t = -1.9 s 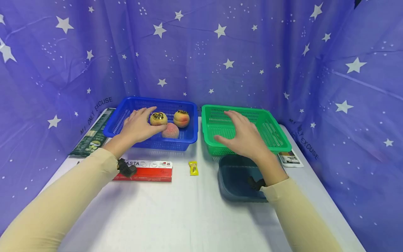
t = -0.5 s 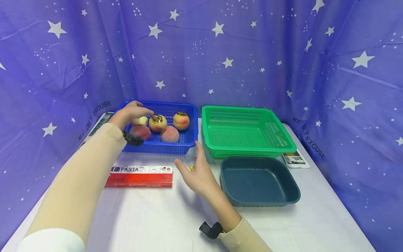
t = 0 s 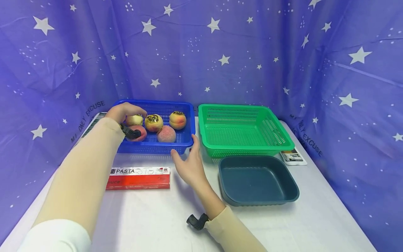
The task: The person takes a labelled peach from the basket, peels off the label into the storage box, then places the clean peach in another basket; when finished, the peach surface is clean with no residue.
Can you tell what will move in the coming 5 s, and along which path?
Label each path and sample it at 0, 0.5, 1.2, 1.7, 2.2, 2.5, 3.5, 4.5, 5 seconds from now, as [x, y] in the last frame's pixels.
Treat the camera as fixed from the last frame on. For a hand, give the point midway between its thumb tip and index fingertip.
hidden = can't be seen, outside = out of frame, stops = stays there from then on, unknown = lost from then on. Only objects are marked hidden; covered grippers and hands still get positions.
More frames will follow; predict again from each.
pale yellow peach: [134, 120] [135, 120] [134, 120] [135, 108] [141, 104] [148, 114] [180, 181] [182, 190] [181, 192]
round black and gold label: hidden hidden hidden [135, 101] [142, 98] [149, 107] [182, 178] [186, 186] [185, 188]
left hand: [149, 114] [149, 118] [146, 119] [145, 104] [152, 100] [159, 110] [191, 181] [192, 190] [190, 190]
right hand: [193, 142] [193, 138] [194, 137] [196, 137] [196, 137] [196, 137] [197, 136] [200, 145] [202, 166]

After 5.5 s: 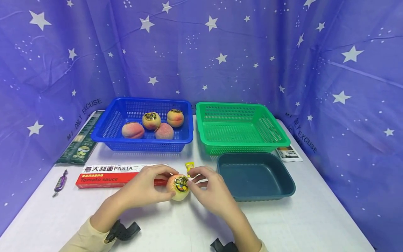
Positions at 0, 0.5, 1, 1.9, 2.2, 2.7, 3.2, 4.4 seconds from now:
round black and gold label: [182, 183] [182, 184] [181, 184] [213, 162] [223, 160] [231, 172] stops
right hand: [197, 179] [194, 182] [195, 183] [226, 160] [236, 156] [242, 169] [245, 171] [240, 169]

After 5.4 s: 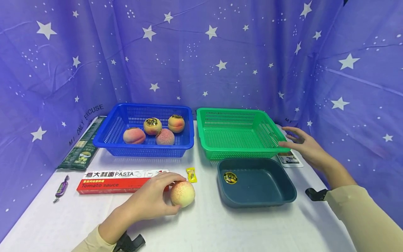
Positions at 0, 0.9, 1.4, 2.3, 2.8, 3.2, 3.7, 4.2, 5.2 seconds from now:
pale yellow peach: [183, 194] [190, 190] [208, 149] [218, 135] [219, 141] [216, 143] stops
left hand: [193, 195] [200, 190] [217, 149] [229, 132] [230, 140] [231, 140] [230, 133] [224, 132] [161, 123]
right hand: [289, 135] [289, 141] [289, 141] [289, 141] [289, 141] [289, 141] [290, 136] [256, 141] [195, 156]

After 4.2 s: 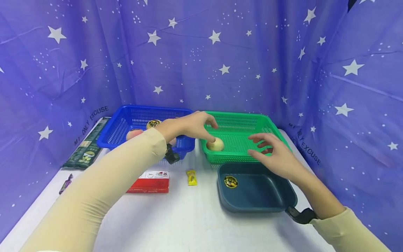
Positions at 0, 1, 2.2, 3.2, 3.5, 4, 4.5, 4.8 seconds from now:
pink and yellow peach: [135, 136] [135, 136] [138, 138] [150, 122] [160, 132] [170, 171] [179, 192] [181, 195]
round black and gold label: hidden hidden hidden [146, 115] [153, 127] [165, 167] [180, 190] [183, 193]
left hand: [225, 135] [164, 125] [149, 133] [162, 118] [170, 129] [182, 170] [191, 195] [194, 198]
right hand: [257, 145] [195, 159] [194, 142] stops

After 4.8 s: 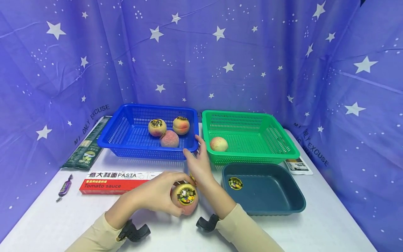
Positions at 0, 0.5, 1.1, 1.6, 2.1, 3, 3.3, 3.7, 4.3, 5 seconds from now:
round black and gold label: [186, 195] [188, 196] [190, 196] [190, 197] [198, 191] [238, 180] [249, 185] [254, 185] stops
right hand: [200, 142] [203, 173] [199, 194] [203, 196] [209, 189] [247, 175] [260, 181] [267, 181] [271, 177] [279, 157]

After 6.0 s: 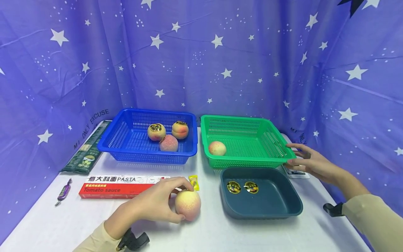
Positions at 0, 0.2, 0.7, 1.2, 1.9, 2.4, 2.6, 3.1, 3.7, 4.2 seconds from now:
pink and yellow peach: [188, 205] [189, 206] [198, 192] [216, 146] [219, 133] [222, 127] [222, 128] [221, 134] stops
left hand: [197, 206] [198, 206] [207, 191] [226, 144] [229, 129] [232, 124] [233, 127] [232, 126] [229, 119] [209, 118]
right hand: [297, 154] [296, 152] [294, 151] [294, 151] [296, 151] [295, 151] [296, 151] [294, 150] [303, 146] [291, 146]

